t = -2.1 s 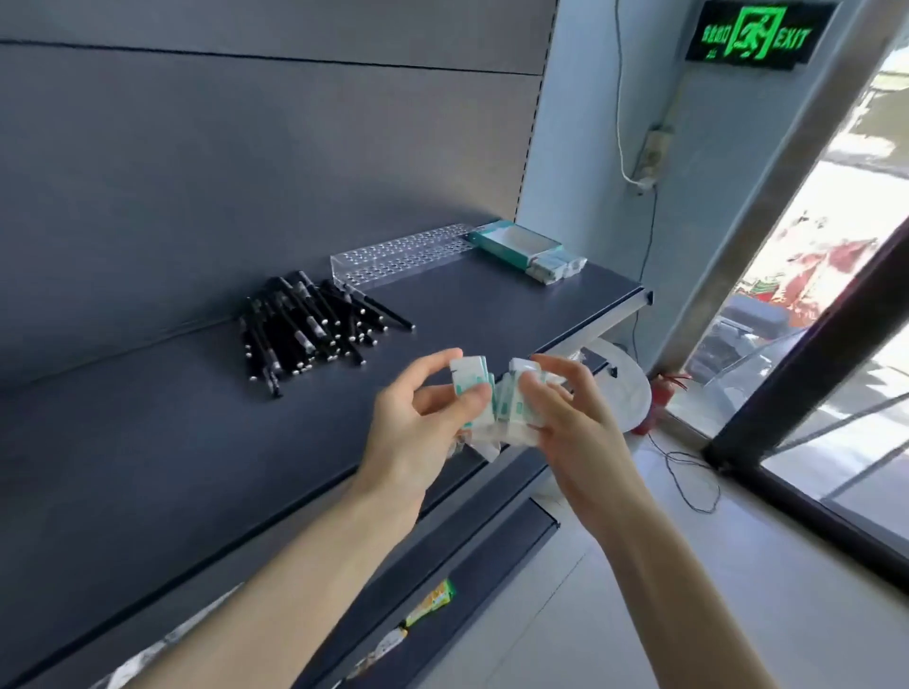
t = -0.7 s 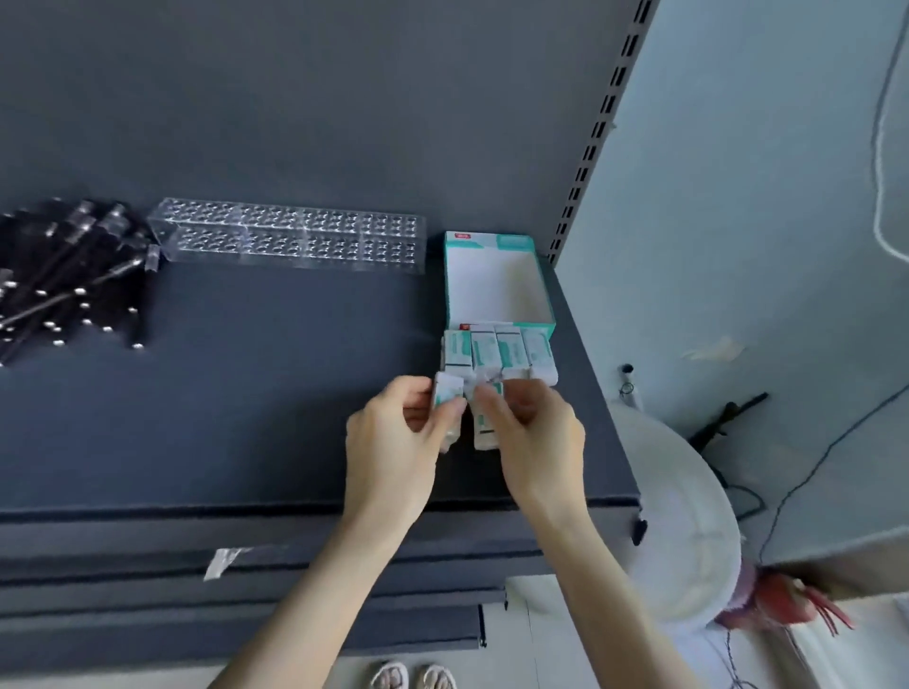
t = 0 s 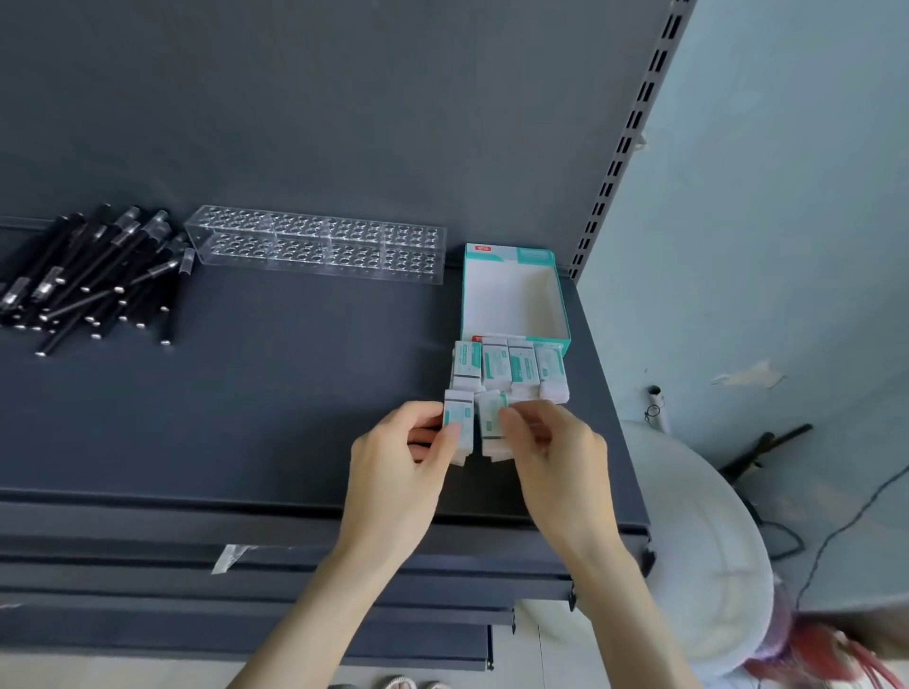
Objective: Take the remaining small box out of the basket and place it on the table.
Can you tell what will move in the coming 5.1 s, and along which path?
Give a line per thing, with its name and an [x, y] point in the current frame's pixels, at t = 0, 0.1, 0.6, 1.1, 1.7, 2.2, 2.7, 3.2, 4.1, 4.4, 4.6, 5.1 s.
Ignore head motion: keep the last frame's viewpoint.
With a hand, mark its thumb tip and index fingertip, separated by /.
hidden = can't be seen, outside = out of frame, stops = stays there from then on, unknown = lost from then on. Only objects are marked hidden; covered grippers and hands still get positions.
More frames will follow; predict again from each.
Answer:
left hand: [459, 423]/[468, 414] [459, 422]/[469, 413] [447, 416]/[454, 405] [215, 386]/[221, 346] outside outside outside outside outside outside outside outside
right hand: [507, 407]/[500, 413] [496, 416]/[492, 409] [518, 404]/[512, 403] [325, 365]/[333, 350] outside outside outside outside outside outside outside outside

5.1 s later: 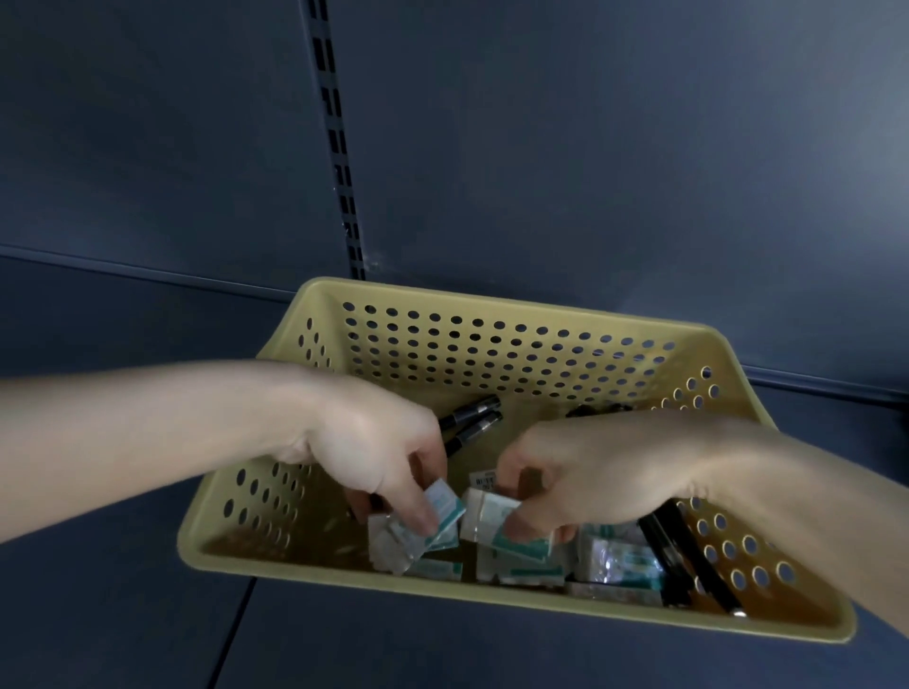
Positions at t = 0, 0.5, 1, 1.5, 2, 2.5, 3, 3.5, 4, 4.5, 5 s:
stack of small white and teal boxes: [425, 521] [424, 527] [429, 540] [430, 545] [560, 393] outside hidden outside outside outside outside
stack of small white and teal boxes: [504, 523] [520, 518] [529, 546] [533, 537] [670, 409] outside hidden outside outside outside outside
left hand: [441, 521]/[443, 520] [441, 530]/[446, 527] [447, 547]/[467, 550] [452, 551]/[455, 546] [584, 382]/[588, 376] outside unknown
right hand: [492, 524]/[506, 522] [503, 527]/[495, 477] [523, 555]/[517, 530] [525, 552]/[504, 518] [657, 424]/[626, 392] outside unknown

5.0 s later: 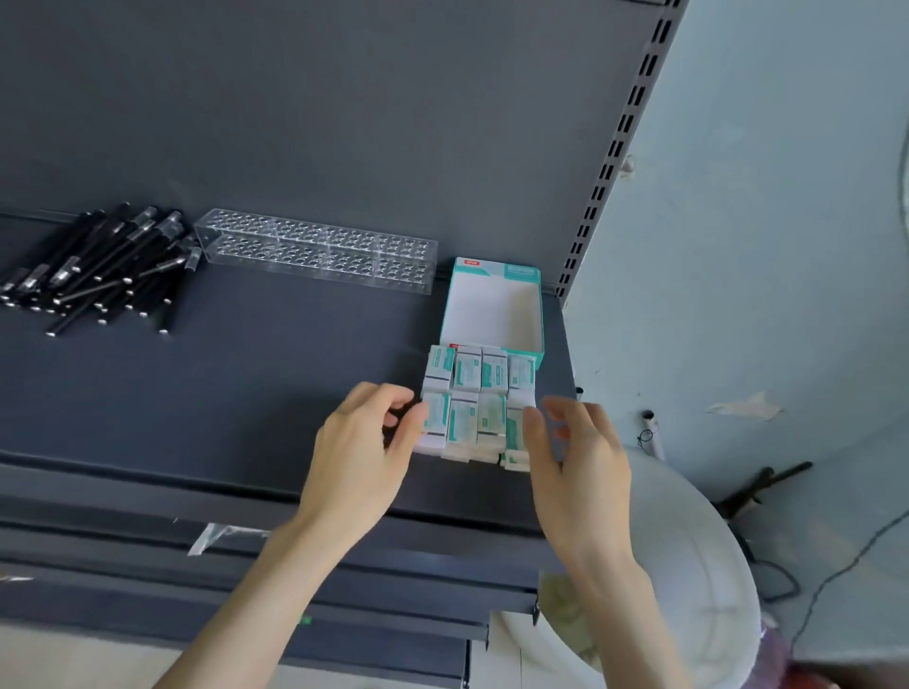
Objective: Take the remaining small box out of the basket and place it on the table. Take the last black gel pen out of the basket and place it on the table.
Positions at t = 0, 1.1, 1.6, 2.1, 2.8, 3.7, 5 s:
left hand: [421, 405]/[418, 399] outside outside outside outside outside outside
right hand: [530, 405]/[532, 400] outside outside outside outside outside outside

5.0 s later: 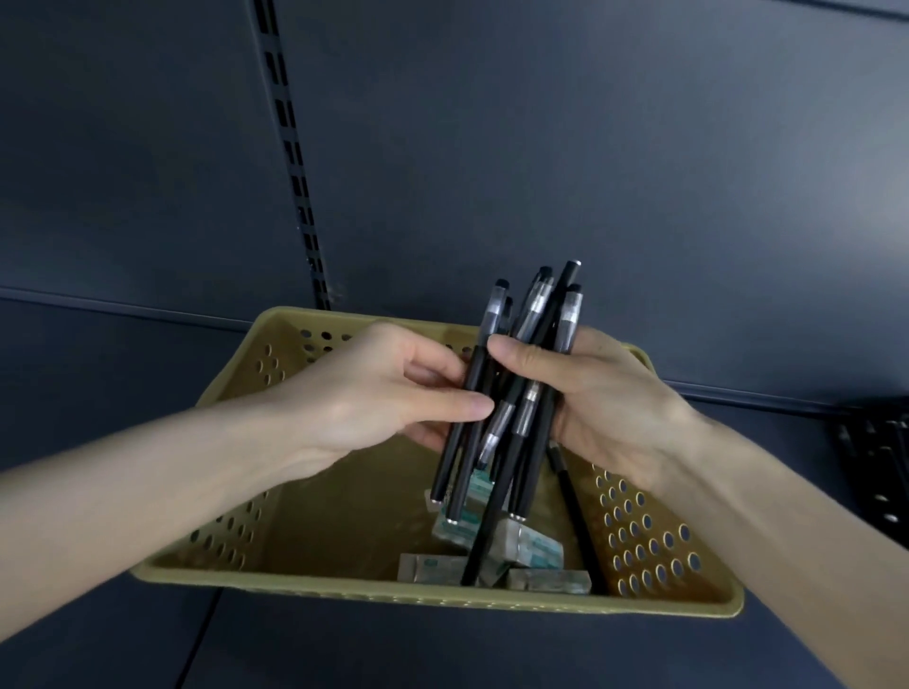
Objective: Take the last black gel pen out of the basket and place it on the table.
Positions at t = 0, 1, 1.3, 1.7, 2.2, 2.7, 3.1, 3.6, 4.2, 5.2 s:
bunch of black gel pens: [523, 391] [547, 371] [586, 347] [583, 363] [601, 387] [825, 385] [750, 433] [736, 426] [906, 446] outside
black gel pen: [572, 511] [572, 511] [572, 511] [572, 511] [572, 511] [572, 511] [589, 515] [600, 490] outside outside
left hand: [492, 411]/[496, 405] [460, 502]/[490, 440] [388, 503]/[405, 468] [495, 415]/[505, 388] [559, 423]/[556, 395] [595, 399]/[583, 402] [586, 460]/[569, 448] [599, 450]/[592, 436] [856, 363]/[811, 338] outside
right hand: [488, 347]/[464, 363] [517, 321]/[499, 330] [570, 284]/[562, 282] [541, 310]/[538, 318] [557, 329]/[526, 323] [760, 309]/[747, 325] [688, 392]/[680, 391] [679, 389]/[662, 387] [848, 391]/[792, 351] outside

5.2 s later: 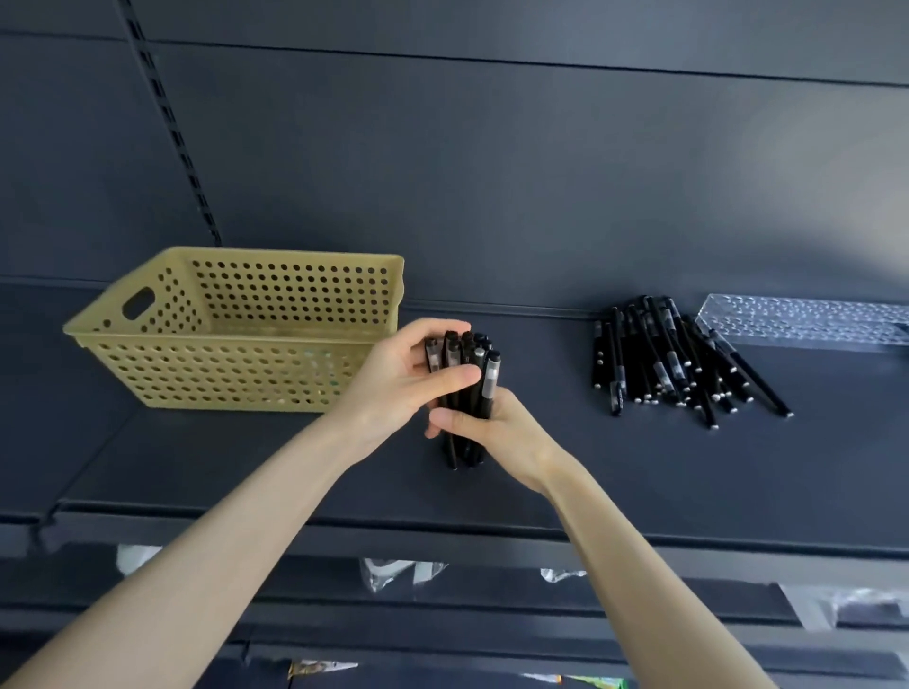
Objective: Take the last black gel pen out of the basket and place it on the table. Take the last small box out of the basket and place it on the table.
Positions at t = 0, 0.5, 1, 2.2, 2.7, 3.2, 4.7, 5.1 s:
bunch of black gel pens: [464, 393] [637, 394] [702, 335] [679, 339] [679, 339] [679, 339] hidden hidden
black gel pen: [440, 391] [642, 391] [721, 327] hidden hidden hidden hidden hidden
left hand: [476, 376]/[476, 333] [673, 350]/[663, 334] [729, 283]/[713, 280] [678, 321]/[660, 299] [610, 290]/[587, 279] [295, 303]/[298, 288] [293, 371]/[297, 366] [296, 375]/[304, 369]
right hand: [433, 415]/[431, 418] [613, 399]/[610, 404] [705, 330]/[694, 319] [705, 334]/[703, 312] [652, 291]/[640, 276] [380, 301]/[377, 290] [307, 360]/[323, 359] [312, 353]/[313, 346]

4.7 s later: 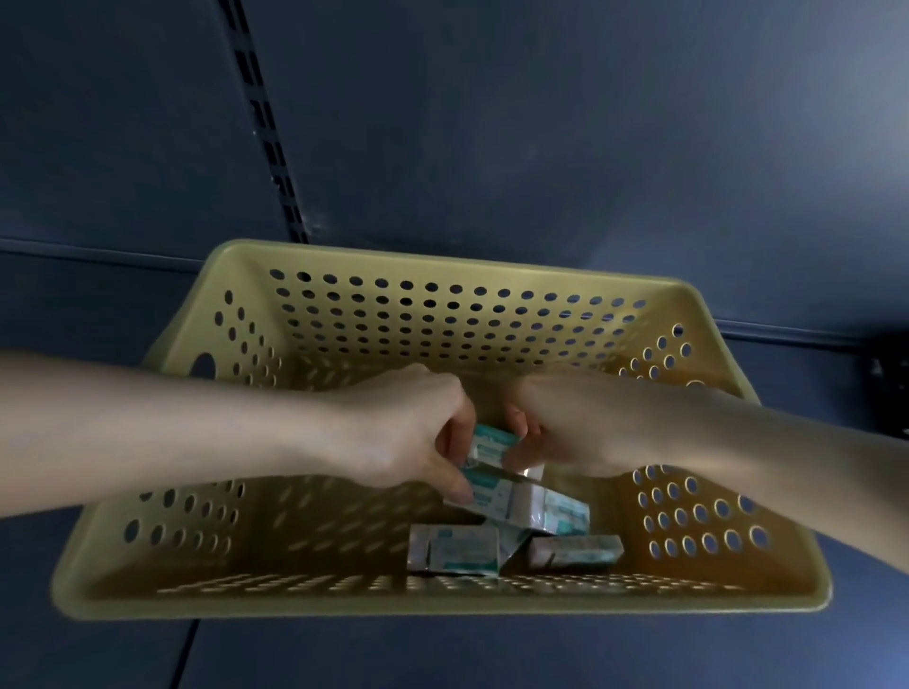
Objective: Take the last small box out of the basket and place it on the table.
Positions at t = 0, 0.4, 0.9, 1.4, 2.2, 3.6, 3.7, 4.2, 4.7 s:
stack of small white and teal boxes: [483, 496] [487, 501] [455, 545] [472, 478] [459, 485] [431, 406] [428, 399] [447, 350] [789, 370]
stack of small white and teal boxes: [504, 450] [556, 474] [569, 526] [585, 529] [569, 506] [485, 393] [485, 390] [537, 348] [875, 403]
left hand: [484, 491]/[471, 462] [499, 511]/[493, 479] [456, 553]/[472, 507] [484, 483]/[471, 484] [459, 491]/[455, 487] [438, 416]/[434, 402] [440, 409]/[434, 393] [455, 349]/[460, 330] [793, 388]/[863, 336]
right hand: [492, 455]/[501, 438] [540, 486]/[534, 465] [550, 537]/[533, 504] [559, 542]/[544, 524] [549, 522]/[548, 491] [465, 402]/[456, 401] [463, 399]/[450, 398] [520, 351]/[485, 340] [866, 382]/[803, 329]

